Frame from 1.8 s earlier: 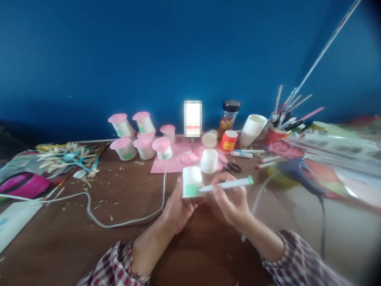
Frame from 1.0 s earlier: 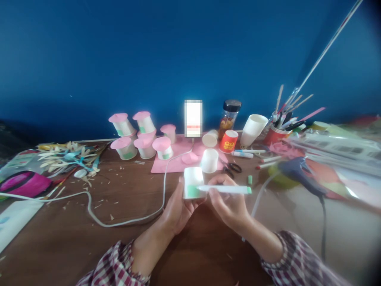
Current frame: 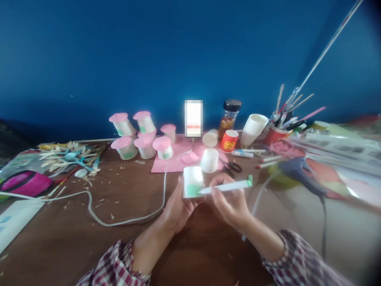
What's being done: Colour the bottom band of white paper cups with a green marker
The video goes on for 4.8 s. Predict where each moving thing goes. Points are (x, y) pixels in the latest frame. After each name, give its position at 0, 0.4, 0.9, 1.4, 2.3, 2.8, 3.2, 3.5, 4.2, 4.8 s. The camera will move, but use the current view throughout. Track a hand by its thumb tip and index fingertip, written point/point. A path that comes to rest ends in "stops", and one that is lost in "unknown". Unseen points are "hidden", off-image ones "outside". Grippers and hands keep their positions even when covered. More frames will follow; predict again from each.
right hand: (213, 188)/(213, 192) (210, 190)/(211, 192) (210, 191)/(211, 191) (209, 195)/(211, 196) (208, 196)/(208, 198) (212, 188)/(213, 191) (213, 187)/(213, 191) (213, 188)/(213, 191) (212, 190)/(212, 192) (215, 185)/(215, 188)

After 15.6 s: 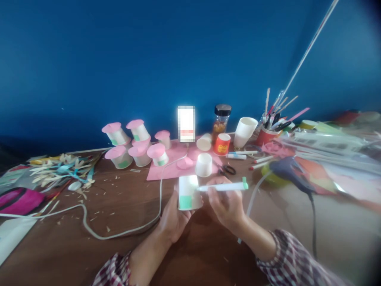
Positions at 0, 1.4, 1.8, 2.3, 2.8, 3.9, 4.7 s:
white paper cup with green patch: (189, 193) (189, 190) (190, 185) (193, 186) stops
left hand: (179, 184)/(194, 186) (178, 183)/(195, 186) (185, 186)/(194, 183) (190, 188)/(194, 183) stops
right hand: (209, 189)/(209, 190) (214, 183)/(213, 185) (214, 184)/(214, 184) (208, 188)/(206, 185) stops

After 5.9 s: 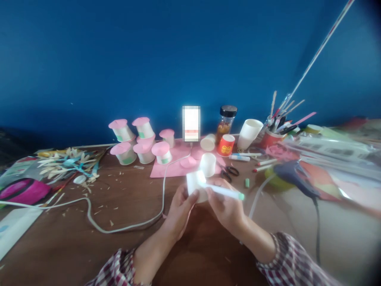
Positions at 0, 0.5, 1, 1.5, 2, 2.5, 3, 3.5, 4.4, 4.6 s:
green marker with white barrel: (224, 191) (226, 187) (229, 185) (225, 193) (224, 192) (223, 193) (225, 190) (228, 187) stops
right hand: (209, 189)/(206, 186) (212, 185)/(210, 183) (215, 184)/(213, 181) (210, 188)/(207, 186) (210, 188)/(207, 185) (209, 190)/(207, 189) (211, 188)/(209, 186) stops

